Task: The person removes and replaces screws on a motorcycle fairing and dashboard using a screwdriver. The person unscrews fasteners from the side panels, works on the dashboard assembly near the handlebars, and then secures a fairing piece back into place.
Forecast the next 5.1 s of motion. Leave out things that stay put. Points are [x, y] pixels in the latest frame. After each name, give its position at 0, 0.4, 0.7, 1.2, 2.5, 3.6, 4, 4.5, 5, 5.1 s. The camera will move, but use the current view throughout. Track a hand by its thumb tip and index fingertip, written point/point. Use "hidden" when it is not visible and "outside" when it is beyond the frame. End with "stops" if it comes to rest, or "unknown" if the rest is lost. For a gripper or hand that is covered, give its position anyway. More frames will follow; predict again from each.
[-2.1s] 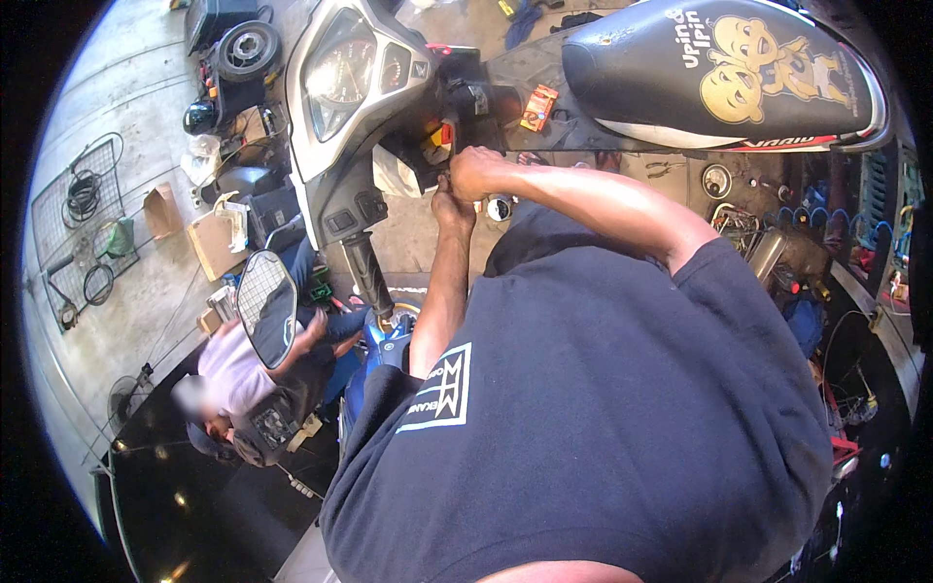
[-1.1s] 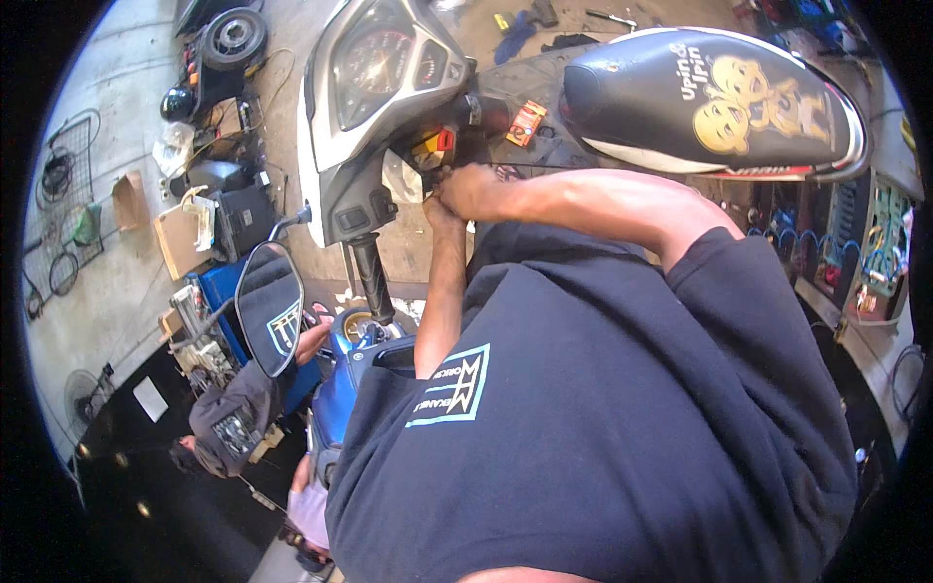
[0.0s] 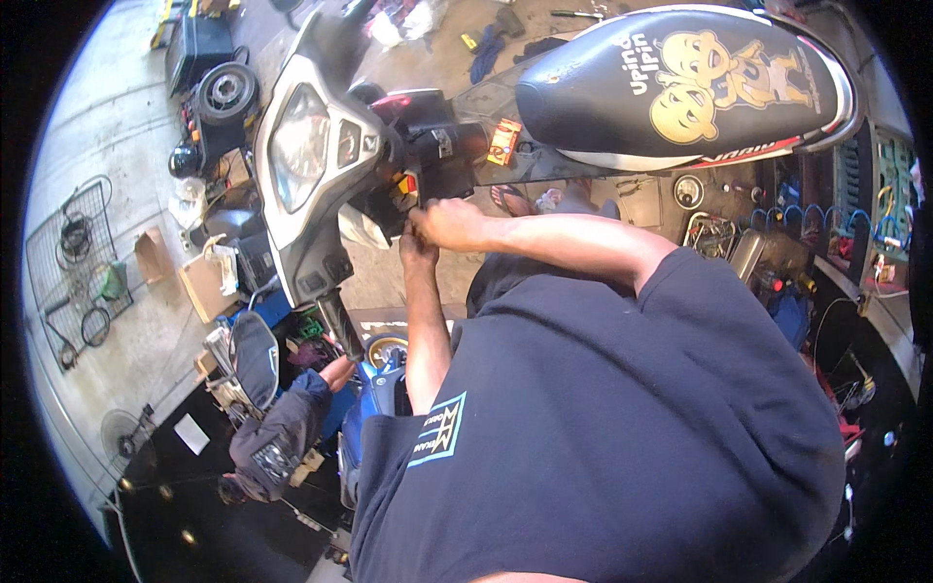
dark-handled screwdriver: [413, 213] [413, 218] [413, 215] [409, 222] [433, 216] [420, 221] [423, 222] [419, 224] [431, 218] [415, 227]
left hand: [410, 216]/[418, 205] [410, 221]/[419, 209] [407, 223]/[416, 208] [407, 240]/[403, 230] [412, 227]/[410, 223] [408, 224]/[408, 219] [415, 227]/[415, 222] [414, 229]/[410, 226] [411, 230]/[406, 221] [409, 231]/[403, 222]

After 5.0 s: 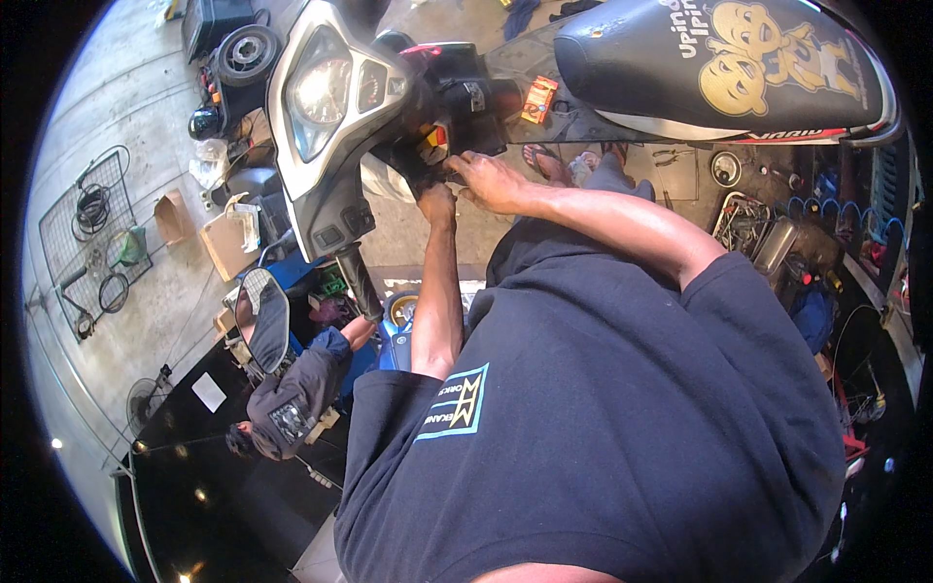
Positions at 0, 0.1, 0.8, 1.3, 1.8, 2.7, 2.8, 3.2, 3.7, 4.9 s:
dark-handled screwdriver: [453, 176] [436, 186] [439, 184] [439, 185] [434, 186] [439, 181] [439, 180] [441, 178] [446, 182] [458, 197]
left hand: [431, 190]/[427, 181] [429, 191]/[424, 182] [449, 177]/[439, 186] [452, 178]/[440, 193] [453, 177]/[443, 191] [457, 179]/[442, 187] [458, 179]/[443, 186] [448, 177]/[431, 177] [448, 168]/[439, 177] [420, 197]/[422, 192]
right hand: [458, 191]/[438, 170] [455, 193]/[441, 169] [457, 196]/[442, 176] [461, 192]/[449, 175] [459, 194]/[450, 181] [451, 202]/[443, 183] [451, 202]/[444, 184] [456, 195]/[442, 178] [461, 192]/[451, 175] [463, 206]/[463, 190]

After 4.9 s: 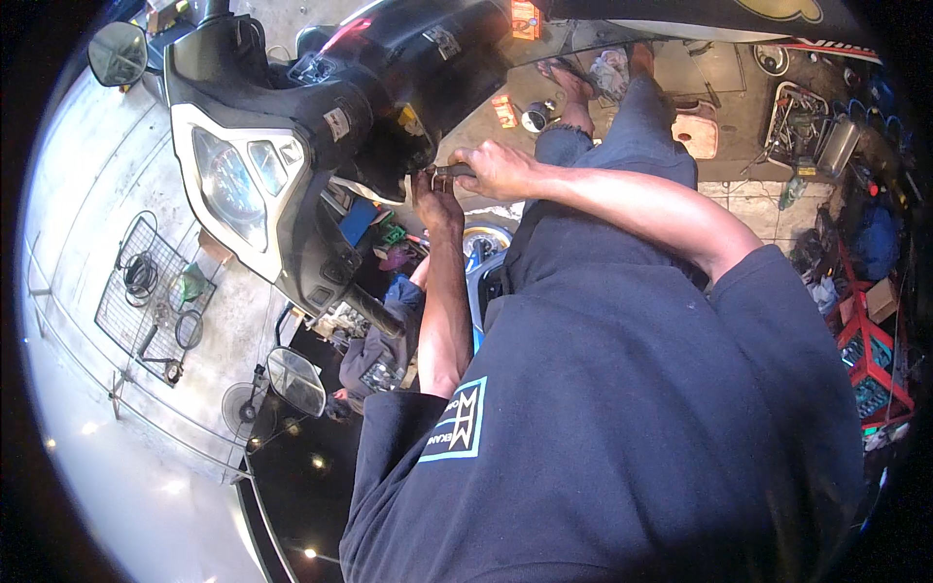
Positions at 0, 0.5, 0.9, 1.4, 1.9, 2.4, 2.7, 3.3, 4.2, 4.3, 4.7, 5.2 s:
dark-handled screwdriver: [453, 172] [442, 173] [442, 174] [429, 162] [424, 163] [422, 162] [422, 163] [434, 161] [428, 164] [428, 163] [449, 161] [503, 144]
left hand: [421, 172]/[422, 165] [421, 170]/[418, 160] [420, 169]/[415, 159] [410, 167]/[419, 157] [411, 165]/[420, 150] [409, 164]/[419, 152] [409, 164]/[418, 154] [414, 171]/[416, 156] [410, 188]/[415, 176] [407, 205]/[417, 192] [392, 204]/[401, 189] [400, 215]/[392, 202]
right hand: [461, 182]/[458, 161] [451, 185]/[449, 166] [453, 185]/[448, 167] [439, 169]/[437, 164] [439, 178]/[435, 174] [433, 169]/[426, 158] [435, 165]/[430, 151] [447, 171]/[437, 156] [438, 175]/[418, 154] [444, 176]/[428, 156] [471, 167]/[451, 157] [525, 154]/[510, 136]

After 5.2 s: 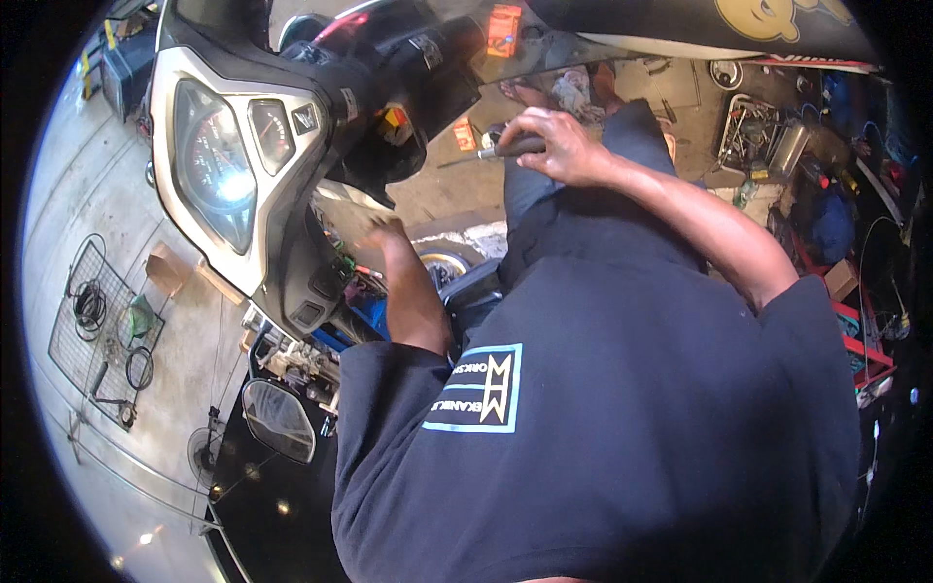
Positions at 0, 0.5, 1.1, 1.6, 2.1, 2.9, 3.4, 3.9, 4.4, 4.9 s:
dark-handled screwdriver: [503, 150] [521, 149] [548, 137] [543, 137] [541, 119] outside outside outside outside outside
scooter handlebar and dashboard assembly: [245, 154] [245, 154] [245, 154] [245, 154] [245, 154] [262, 153] [244, 112] [223, 116] [232, 82] [232, 95]
left hand: [362, 243]/[354, 229] [387, 195]/[372, 199] [356, 215]/[356, 212] [324, 211]/[331, 191] [381, 202]/[345, 191] [171, 22]/[156, 41] [154, 5]/[149, 40] [112, 65]/[112, 105] [111, 58]/[118, 80] [102, 65]/[118, 53]
right hand: [526, 160]/[511, 141] [551, 156]/[541, 134] [570, 154]/[561, 130] [565, 152]/[557, 123] [558, 128]/[555, 97] outside outside outside outside outside

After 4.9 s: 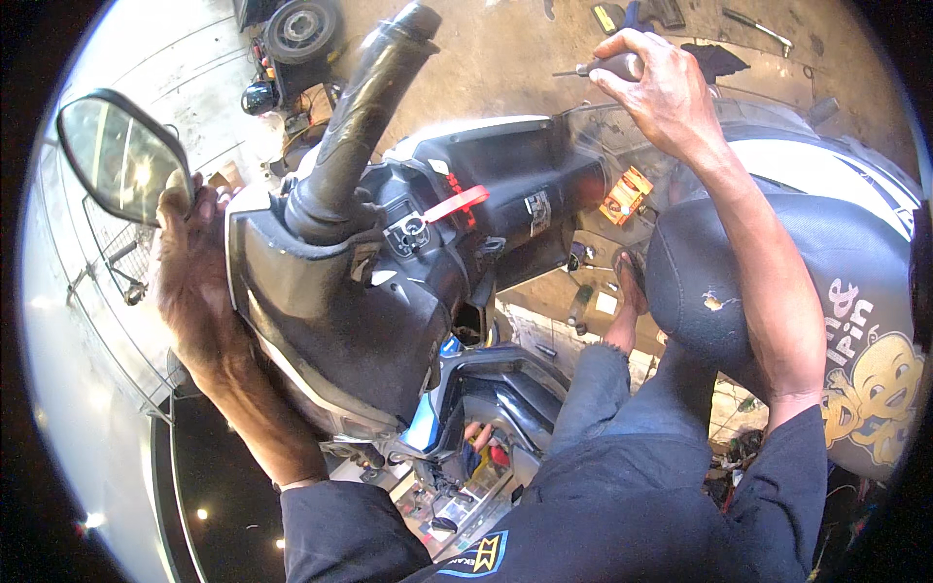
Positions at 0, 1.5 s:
dark-handled screwdriver: [605, 69] [554, 137]
scooter handlebar and dashboard assembly: [328, 328] [324, 354]
left hand: [161, 228]/[181, 187] [230, 334]/[212, 294]
right hand: [597, 77]/[607, 56] [562, 146]/[565, 129]

